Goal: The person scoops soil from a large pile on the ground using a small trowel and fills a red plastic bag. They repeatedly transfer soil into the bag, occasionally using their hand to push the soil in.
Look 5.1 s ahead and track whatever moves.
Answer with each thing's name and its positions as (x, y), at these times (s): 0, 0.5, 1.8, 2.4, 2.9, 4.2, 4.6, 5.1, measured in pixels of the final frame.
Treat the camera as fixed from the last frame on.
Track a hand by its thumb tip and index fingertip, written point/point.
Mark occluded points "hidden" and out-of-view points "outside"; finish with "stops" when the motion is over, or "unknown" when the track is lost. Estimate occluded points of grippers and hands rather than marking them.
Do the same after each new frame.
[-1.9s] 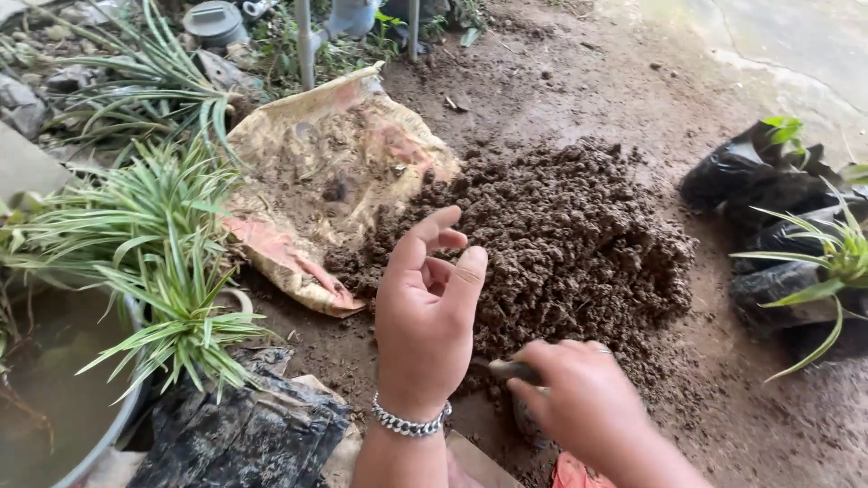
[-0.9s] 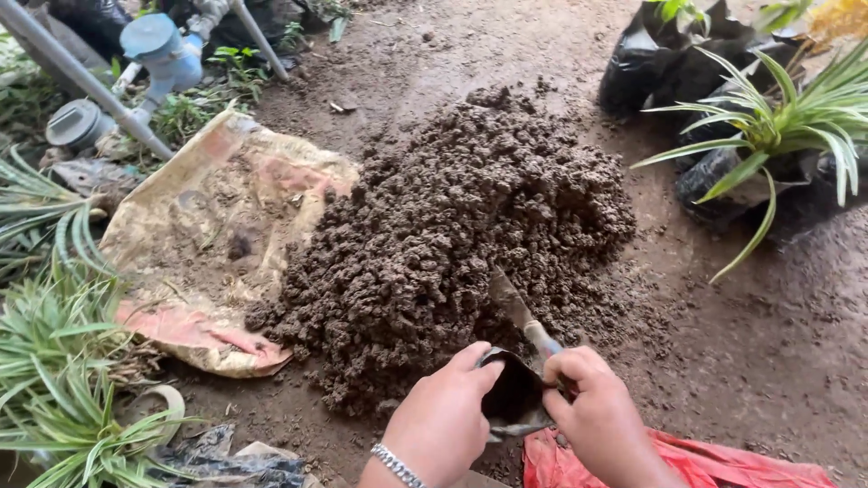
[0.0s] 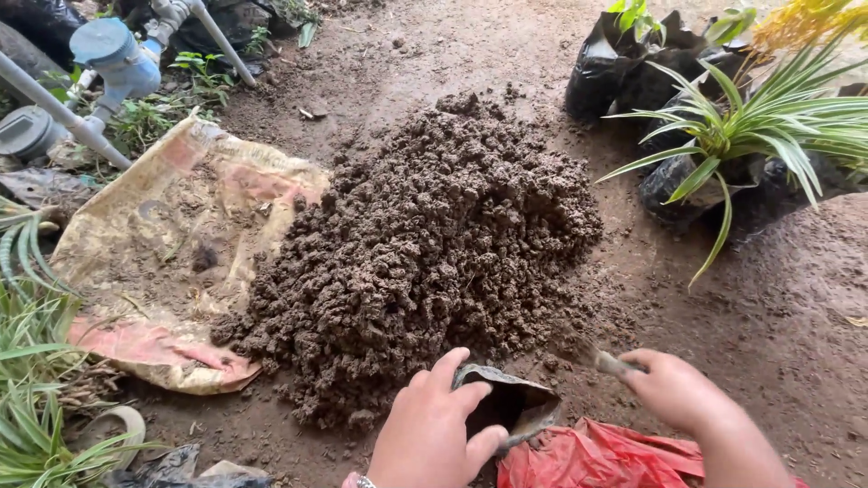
small trowel with dark handle: (599, 359) (589, 380) (546, 344) (554, 330) (572, 401) (581, 408) (607, 339) (591, 348)
left hand: (503, 434)/(484, 392) (513, 457)/(495, 454) (532, 475)/(513, 460) (477, 416)/(474, 382) (469, 432)/(481, 357) (469, 432)/(498, 361) stops
right hand: (617, 366)/(614, 364) (608, 383)/(599, 390) (561, 348)/(553, 346) (576, 337)/(564, 335) (597, 408)/(585, 392) (617, 422)/(613, 413) (627, 335)/(631, 350) (616, 346)/(608, 355)

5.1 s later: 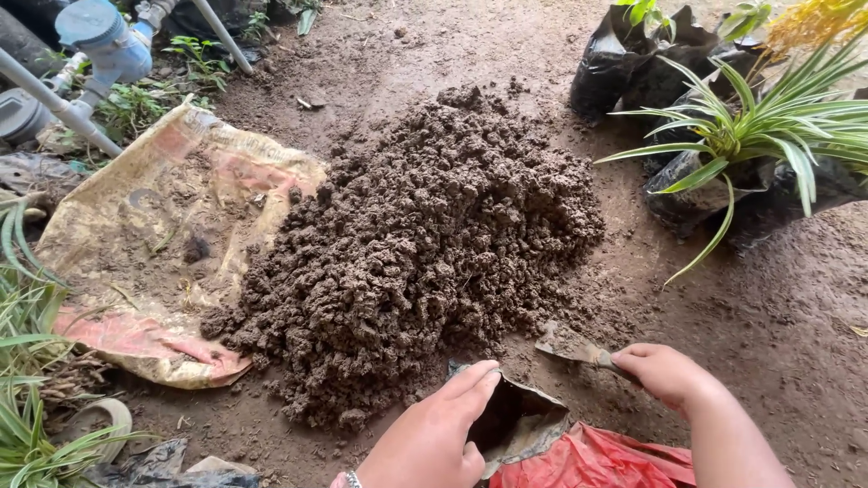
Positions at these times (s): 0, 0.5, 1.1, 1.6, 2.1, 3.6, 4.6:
small trowel with dark handle: (593, 355) (554, 343) (557, 324) (599, 369) (530, 426) (519, 435) (513, 426)
small black plastic planter bag: (515, 419) (517, 424) (518, 423) (519, 422) (499, 409) (492, 410) (487, 412)
left hand: (461, 446)/(497, 375) (466, 448)/(501, 377) (490, 432)/(507, 412) (482, 433)/(492, 387) (471, 440)/(496, 376) (468, 446)/(498, 381) (462, 449)/(493, 379)
right hand: (618, 354)/(609, 363) (570, 347)/(569, 343) (577, 328)/(567, 330) (630, 363)/(611, 367) (504, 444)/(508, 406) (511, 444)/(506, 424) (507, 429)/(516, 423)

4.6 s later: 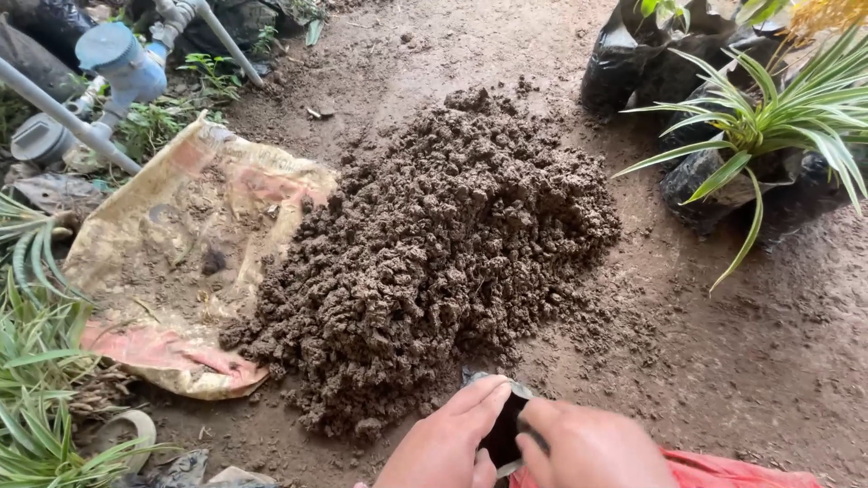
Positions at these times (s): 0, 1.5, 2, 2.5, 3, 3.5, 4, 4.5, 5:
small trowel with dark handle: (530, 434) (524, 337) (569, 379) (532, 373) (541, 356) (594, 384) (583, 429) (566, 433) (573, 428)
small black plastic planter bag: (503, 420) (518, 417) (516, 418) (521, 421) (526, 425) (523, 432) (510, 425) (510, 426) (518, 426)
left hand: (479, 458)/(509, 386) (509, 486)/(532, 448) outside/(535, 454) outside/(531, 459) (500, 460)/(515, 440) outside outside outside (524, 448)/(510, 442)
right hand: (524, 438)/(534, 431) (548, 372)/(558, 375) (584, 382)/(593, 396) (541, 378)/(538, 385) (554, 367)/(541, 373) (611, 392)/(594, 385) (607, 445)/(605, 432) (581, 452)/(606, 447) (587, 455)/(606, 441)

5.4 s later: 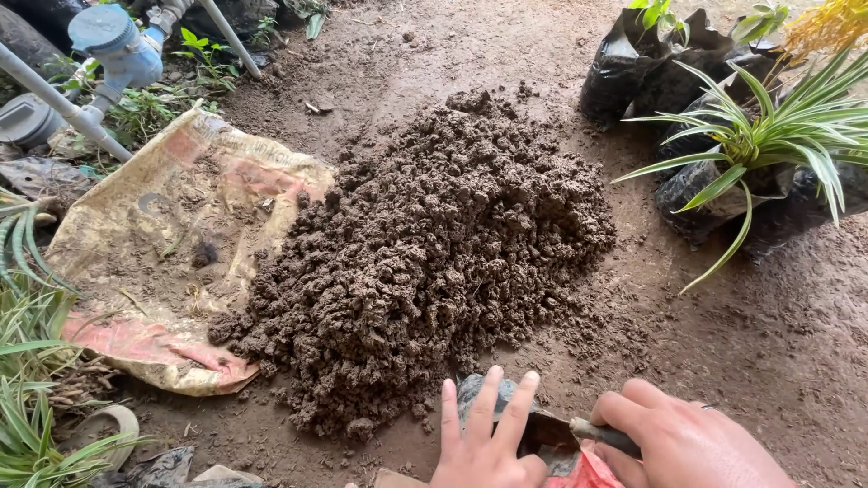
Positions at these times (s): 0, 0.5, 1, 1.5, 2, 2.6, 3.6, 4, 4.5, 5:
small trowel with dark handle: (576, 428) (576, 435) (558, 439) (648, 353) (602, 340) (566, 342) (566, 331) (622, 400) (596, 426) (572, 417)
small black plastic planter bag: (522, 430) (523, 429) (514, 426) (527, 430) (530, 432) (526, 433) (529, 432) (506, 433) (501, 433) (523, 431)
left hand: (545, 459)/(516, 483) (500, 440)/(501, 418) (488, 423)/(469, 442) (488, 420)/(478, 425) (496, 420)/(479, 433) (495, 420)/(476, 432) (491, 447)/(503, 438) (477, 417)/(487, 390) (452, 401)/(464, 384) (500, 455)/(506, 449)
right hand: (587, 449)/(604, 435) (583, 448)/(603, 443) (570, 448)/(582, 440) (664, 367)/(671, 370) (624, 341)/(621, 341) (578, 346)/(575, 339) (575, 336)/(567, 329) (648, 396)/(625, 395) (624, 419)/(609, 418) (595, 433)/(585, 409)

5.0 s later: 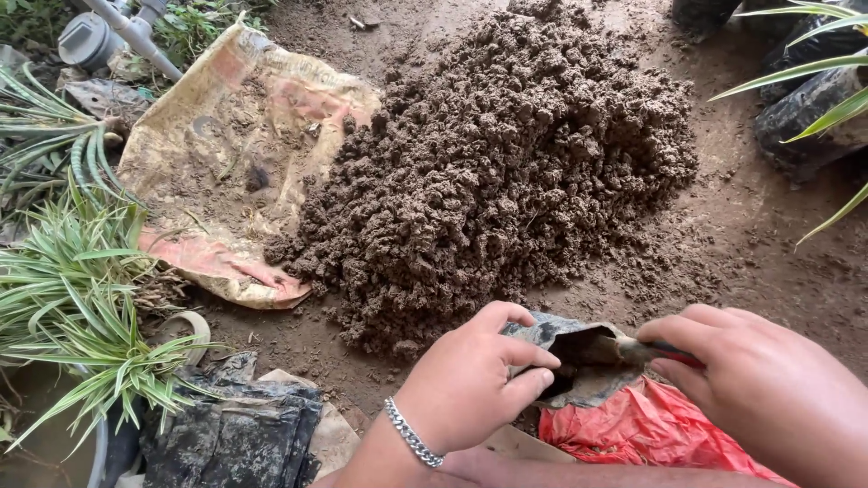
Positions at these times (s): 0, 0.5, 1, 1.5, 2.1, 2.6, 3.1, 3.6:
small trowel with dark handle: (625, 350) (609, 343) (611, 350) (624, 345) (580, 341) (569, 352) (623, 224) (612, 228)
small black plastic planter bag: (570, 361) (545, 351) (545, 351) (545, 351) (540, 341) (550, 335) (573, 338) (570, 338)
left hand: (547, 376)/(553, 373) (541, 442)/(544, 416) outside (569, 371)/(555, 353) (513, 344)/(529, 323) (524, 337)/(523, 329) (539, 338)/(533, 332) (540, 333)/(539, 315)
right hand: (650, 366)/(641, 343) (629, 360)/(614, 350) (625, 368)/(605, 338) (639, 360)/(628, 348) (561, 359)/(564, 341) (569, 368)/(567, 356) (635, 244)/(634, 228) (616, 254)/(615, 266)

